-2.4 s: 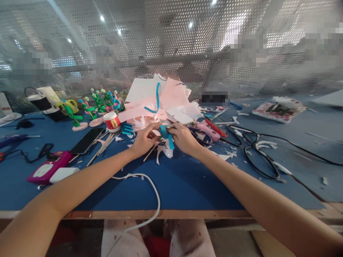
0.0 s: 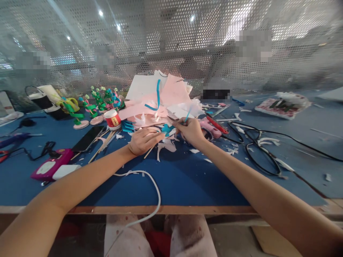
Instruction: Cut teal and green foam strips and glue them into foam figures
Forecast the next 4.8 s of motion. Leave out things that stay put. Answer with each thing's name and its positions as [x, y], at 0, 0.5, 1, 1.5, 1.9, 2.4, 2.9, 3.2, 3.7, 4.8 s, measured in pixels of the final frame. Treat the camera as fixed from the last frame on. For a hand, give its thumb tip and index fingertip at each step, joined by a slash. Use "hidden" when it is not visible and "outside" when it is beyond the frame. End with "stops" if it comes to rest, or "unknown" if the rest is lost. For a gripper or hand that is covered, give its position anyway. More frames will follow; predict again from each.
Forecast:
teal ribbon strip with folded loops: [167, 129] [165, 129] [164, 129] [166, 128] [165, 126] [174, 130] [166, 127] [167, 128] [169, 133] [167, 131]
left hand: [157, 138]/[164, 136] [159, 141]/[166, 140] [161, 134]/[161, 134] [159, 136]/[162, 136] [158, 134]/[161, 133] [161, 139]/[164, 137] [157, 133]/[160, 134] [159, 134]/[158, 129] [167, 135]/[166, 121] [167, 136]/[165, 128]
right hand: [169, 121]/[176, 128] [165, 121]/[171, 130] [167, 125]/[172, 127] [168, 124]/[165, 121] [166, 123]/[165, 124] [163, 126]/[170, 131] [168, 120]/[171, 131] [168, 121]/[169, 127] [166, 125]/[169, 123] [168, 124]/[171, 125]

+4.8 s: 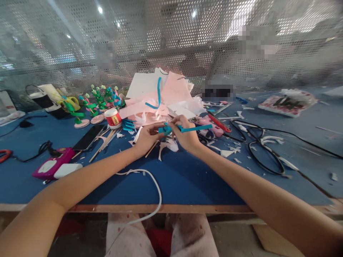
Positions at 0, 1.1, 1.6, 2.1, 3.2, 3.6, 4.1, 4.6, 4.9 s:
left hand: [168, 135]/[166, 127] [170, 135]/[168, 129] [170, 135]/[167, 131] [164, 129]/[161, 125] [168, 134]/[161, 126] [166, 132]/[163, 125] [166, 129]/[161, 130] [163, 127]/[162, 126] [167, 134]/[164, 125]
right hand: [169, 123]/[172, 124] [166, 122]/[175, 131] [166, 122]/[176, 130] [158, 136]/[167, 137] [164, 123]/[172, 131] [164, 123]/[171, 130] [163, 123]/[171, 132] [163, 124]/[170, 134] [163, 122]/[170, 131]

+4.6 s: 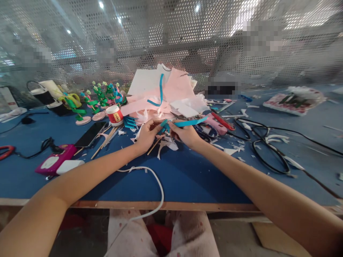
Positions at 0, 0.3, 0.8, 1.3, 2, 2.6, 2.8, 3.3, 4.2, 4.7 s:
left hand: [166, 124]/[164, 123] [170, 132]/[166, 123] [168, 125]/[165, 129] [174, 138]/[166, 127] [168, 125]/[166, 126] [163, 120]/[159, 125] [161, 120]/[157, 124] [162, 120]/[158, 125] [164, 124]/[161, 122] [169, 129]/[166, 126]
right hand: [165, 121]/[173, 132] [166, 119]/[173, 128] [166, 121]/[175, 133] [167, 121]/[176, 131] [166, 122]/[175, 133] [166, 122]/[173, 136] [166, 122]/[172, 135] [225, 92]/[207, 103] [159, 136]/[171, 141] [160, 141]/[167, 140]

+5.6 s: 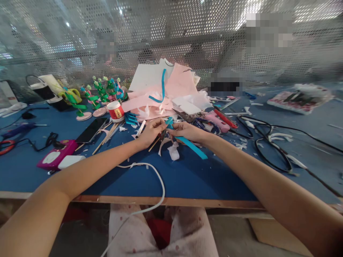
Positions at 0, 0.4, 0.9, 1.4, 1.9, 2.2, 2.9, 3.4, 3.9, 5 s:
teal ribbon strip with folded loops: [170, 125] [172, 128] [171, 127] [172, 127] [171, 125] [170, 126] [172, 131] [174, 137] [172, 134] [169, 125]
left hand: [171, 122]/[163, 129] [175, 132]/[167, 135] [173, 126]/[168, 130] [171, 129]/[171, 124] [171, 127]/[169, 124] [170, 124]/[168, 123] [172, 130]/[165, 121] [176, 135]/[166, 123] [174, 128]/[166, 122] [165, 120]/[165, 118]
right hand: [164, 133]/[170, 137] [167, 141]/[175, 142] [167, 140]/[168, 138] [167, 138]/[172, 137] [166, 136]/[177, 137] [165, 137]/[177, 138] [172, 118]/[176, 130] [166, 128]/[174, 134] [171, 129]/[176, 132] [164, 132]/[164, 133]

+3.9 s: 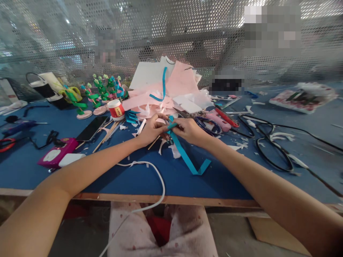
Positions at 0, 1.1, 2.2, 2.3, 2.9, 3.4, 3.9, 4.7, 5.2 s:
teal ribbon strip with folded loops: [173, 133] [169, 123] [167, 124] [167, 124] [170, 122] [169, 124] [169, 124] [167, 119] [173, 119]
left hand: [175, 127]/[167, 121] [166, 119]/[166, 117] [161, 120]/[162, 123] [161, 120]/[161, 125] [171, 124]/[169, 122] [168, 121]/[164, 122] [168, 120]/[163, 122] [159, 113]/[156, 117] [164, 117]/[162, 120]
right hand: [172, 128]/[176, 131] [164, 131]/[165, 132] [163, 130]/[159, 129] [164, 131]/[159, 129] [165, 131]/[160, 130] [164, 132]/[166, 137] [164, 134]/[170, 140] [157, 148]/[170, 155] [165, 122]/[168, 120]

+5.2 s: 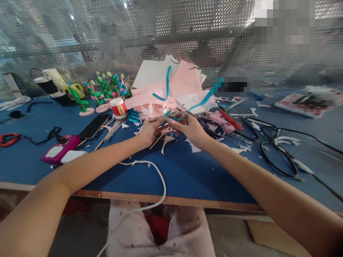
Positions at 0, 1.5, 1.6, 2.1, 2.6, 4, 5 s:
teal ribbon strip with folded loops: [176, 119] [178, 121] [177, 121] [182, 125] [182, 125] [179, 126] [183, 127]
left hand: [167, 116]/[165, 119] [167, 117]/[165, 116] [169, 118]/[167, 116] [169, 118]/[169, 110] [170, 118]/[170, 109] [168, 117]/[161, 126] [168, 117]/[167, 123]
right hand: [168, 122]/[171, 120] [169, 118]/[169, 129] [167, 119]/[168, 128] [177, 113]/[177, 124] [176, 111]/[175, 125] [168, 118]/[170, 128] [172, 117]/[175, 130]

